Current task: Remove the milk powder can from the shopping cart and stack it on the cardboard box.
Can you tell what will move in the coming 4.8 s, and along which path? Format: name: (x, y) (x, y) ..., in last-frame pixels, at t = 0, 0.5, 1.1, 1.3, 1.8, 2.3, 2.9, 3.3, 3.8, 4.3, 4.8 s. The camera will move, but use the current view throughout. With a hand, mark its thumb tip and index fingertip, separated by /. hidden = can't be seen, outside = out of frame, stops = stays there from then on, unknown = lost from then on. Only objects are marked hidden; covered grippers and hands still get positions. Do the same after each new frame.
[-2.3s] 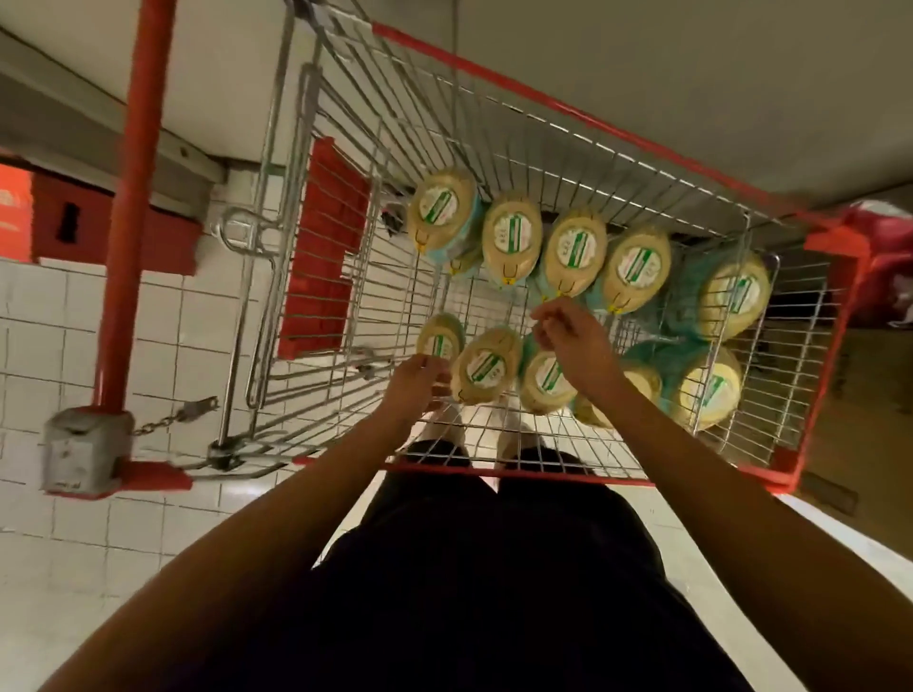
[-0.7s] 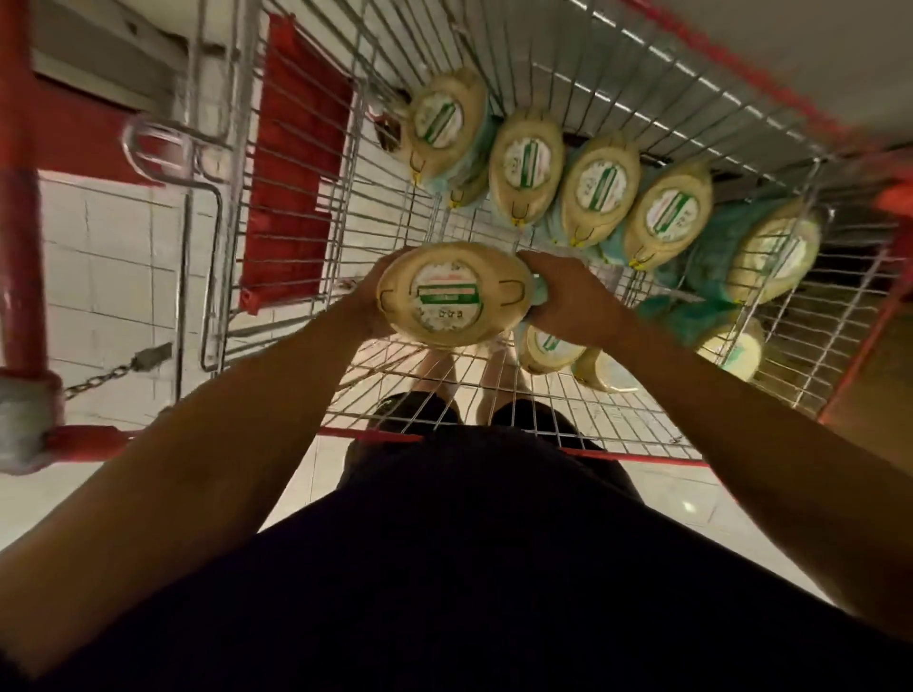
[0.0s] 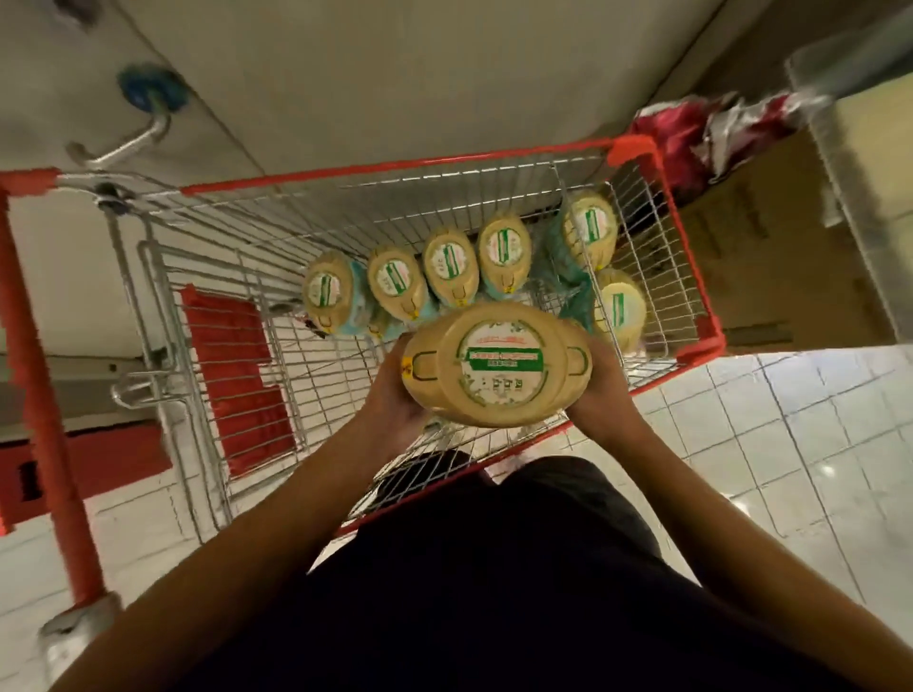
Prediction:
teal can with gold lid: (496, 362) (774, 484) outside outside outside outside outside outside outside outside outside
left hand: (426, 338)/(452, 333) (664, 406)/(678, 415) outside outside outside outside outside outside outside outside outside
right hand: (524, 364)/(522, 332) (839, 504)/(856, 480) outside outside outside outside outside outside outside outside outside

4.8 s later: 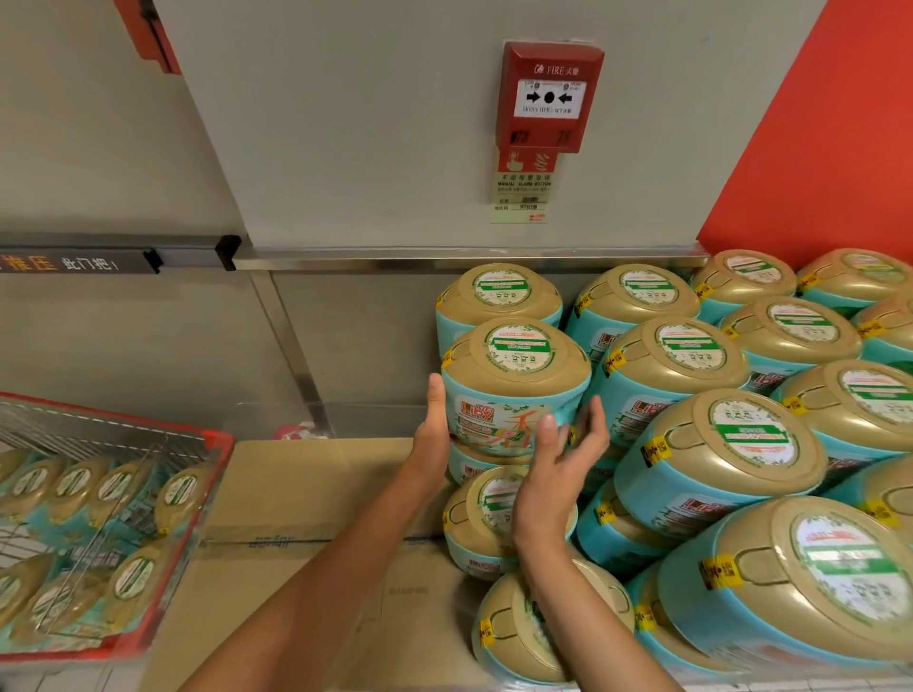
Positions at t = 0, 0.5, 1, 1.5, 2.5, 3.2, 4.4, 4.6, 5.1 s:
left hand: (440, 375)/(485, 384) (446, 405)/(477, 413) (425, 382)/(418, 385) (458, 365)/(488, 382) (457, 396)/(482, 407) (432, 426)/(450, 431) (428, 504)/(454, 504) (297, 598)/(326, 588) outside
right hand: (552, 413)/(593, 400) (524, 418)/(564, 398) (527, 419)/(567, 402) (526, 421)/(565, 405) (513, 430)/(556, 416) (539, 470)/(570, 447) (511, 596)/(498, 580) (407, 636)/(396, 633) outside

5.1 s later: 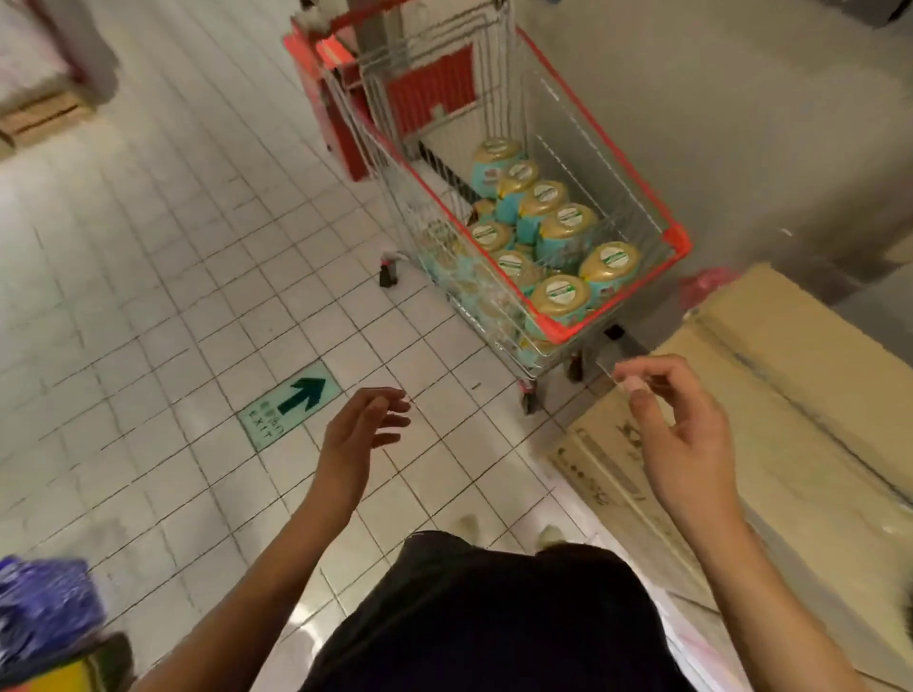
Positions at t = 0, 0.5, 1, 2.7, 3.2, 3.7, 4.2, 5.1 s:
teal can with gold lid: (485, 243) (485, 243) (485, 243) (488, 257) (488, 212) (489, 158) (500, 122) (536, 344)
left hand: (385, 397)/(401, 399) (302, 296)/(321, 297) (326, 177)/(339, 185) (474, 243)/(473, 249) unknown
right hand: (626, 382)/(615, 376) (469, 269)/(458, 268) (425, 122)/(419, 129) unknown

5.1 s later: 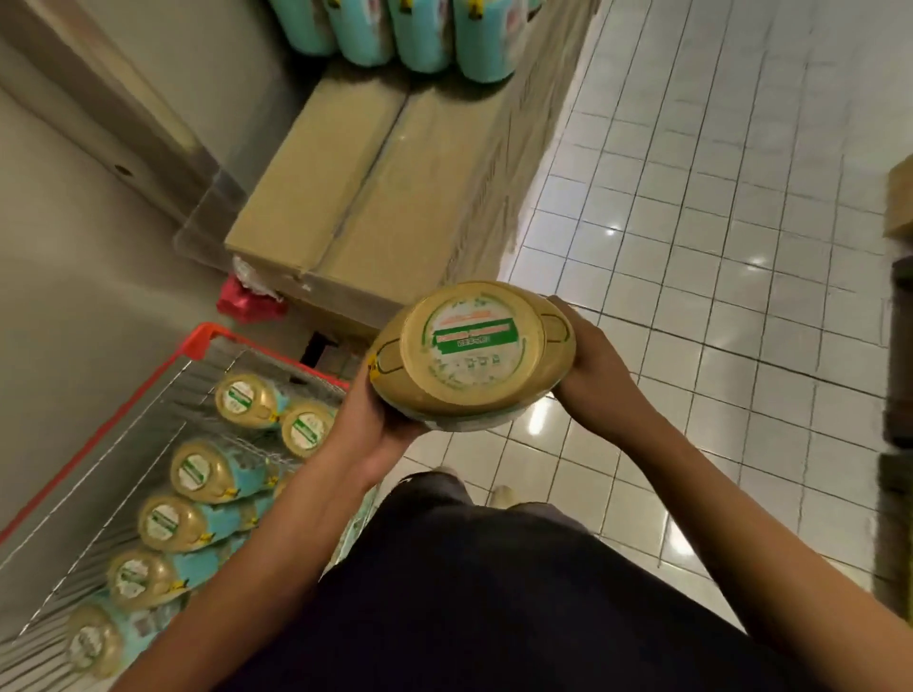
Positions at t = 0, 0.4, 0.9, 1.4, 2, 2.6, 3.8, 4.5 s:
teal can with gold lid: (472, 355) (518, 131) outside outside outside outside hidden hidden
left hand: (395, 347)/(434, 345) (418, 211)/(459, 205) (374, 8)/(413, 14) outside outside outside (401, 598)/(382, 569) (152, 668)/(152, 645)
right hand: (519, 345)/(508, 330) (548, 183)/(540, 166) outside outside outside outside (341, 368)/(349, 385) (193, 489)/(188, 499)

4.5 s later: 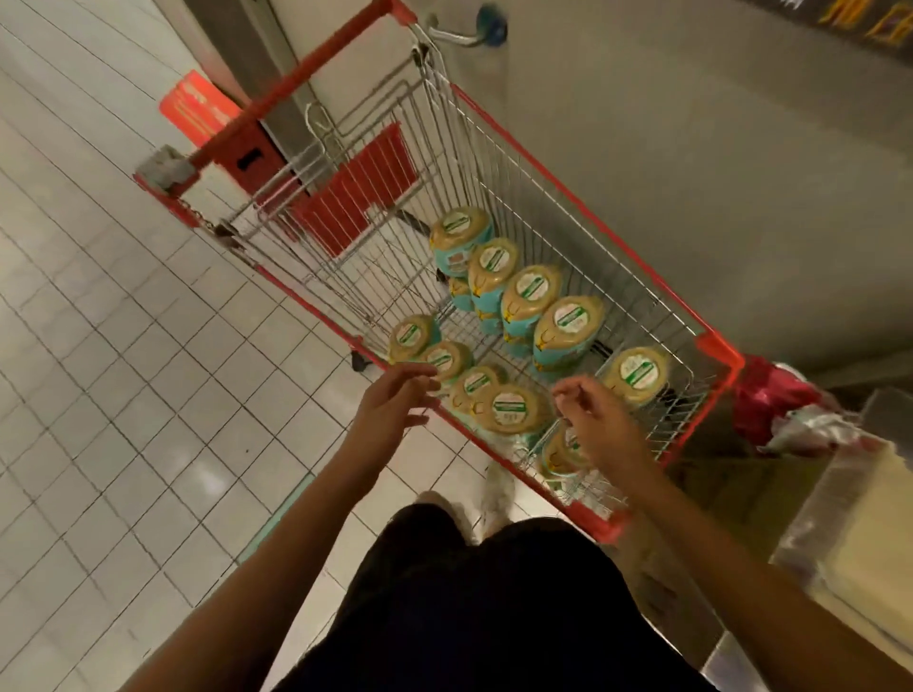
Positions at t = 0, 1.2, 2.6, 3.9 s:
teal can with gold lid: (512, 412) (509, 408) (571, 352) outside
left hand: (419, 383)/(436, 378) (494, 391)/(491, 406) (495, 337)/(528, 354) outside
right hand: (559, 399)/(550, 398) (546, 430)/(539, 417) (664, 342)/(614, 326) outside

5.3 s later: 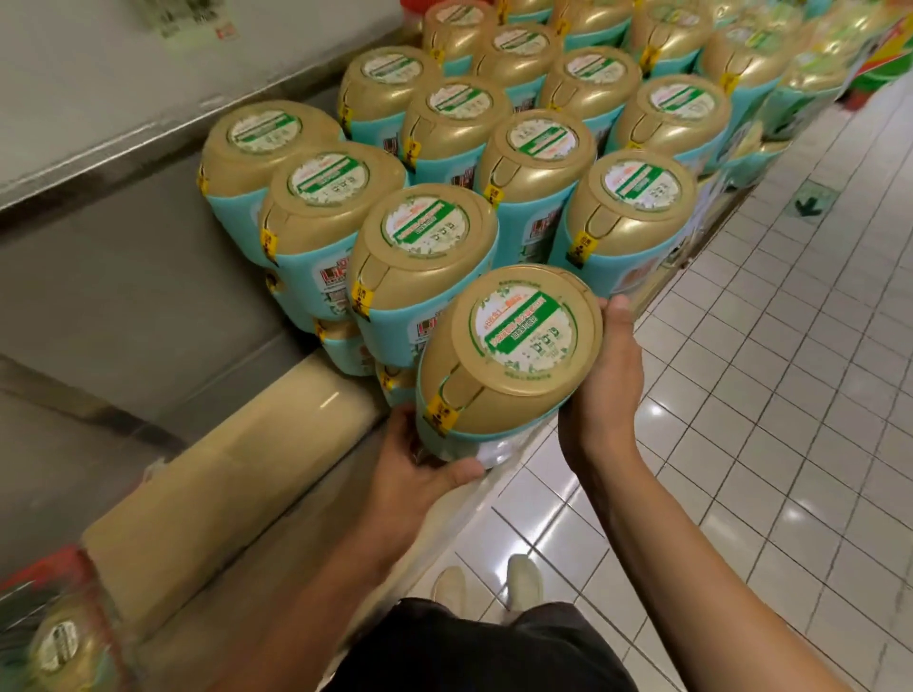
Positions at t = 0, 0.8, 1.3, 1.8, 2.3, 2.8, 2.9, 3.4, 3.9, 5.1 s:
teal can with gold lid: (505, 364) (523, 330) (510, 326) (521, 315) hidden hidden hidden hidden hidden hidden
left hand: (489, 477)/(445, 400) (518, 430)/(465, 390) (504, 446)/(453, 412) (478, 489)/(426, 447) outside outside outside outside outside outside
right hand: (611, 297)/(554, 300) (584, 349)/(569, 320) (521, 432)/(559, 350) (521, 463)/(562, 404) outside outside outside outside outside outside

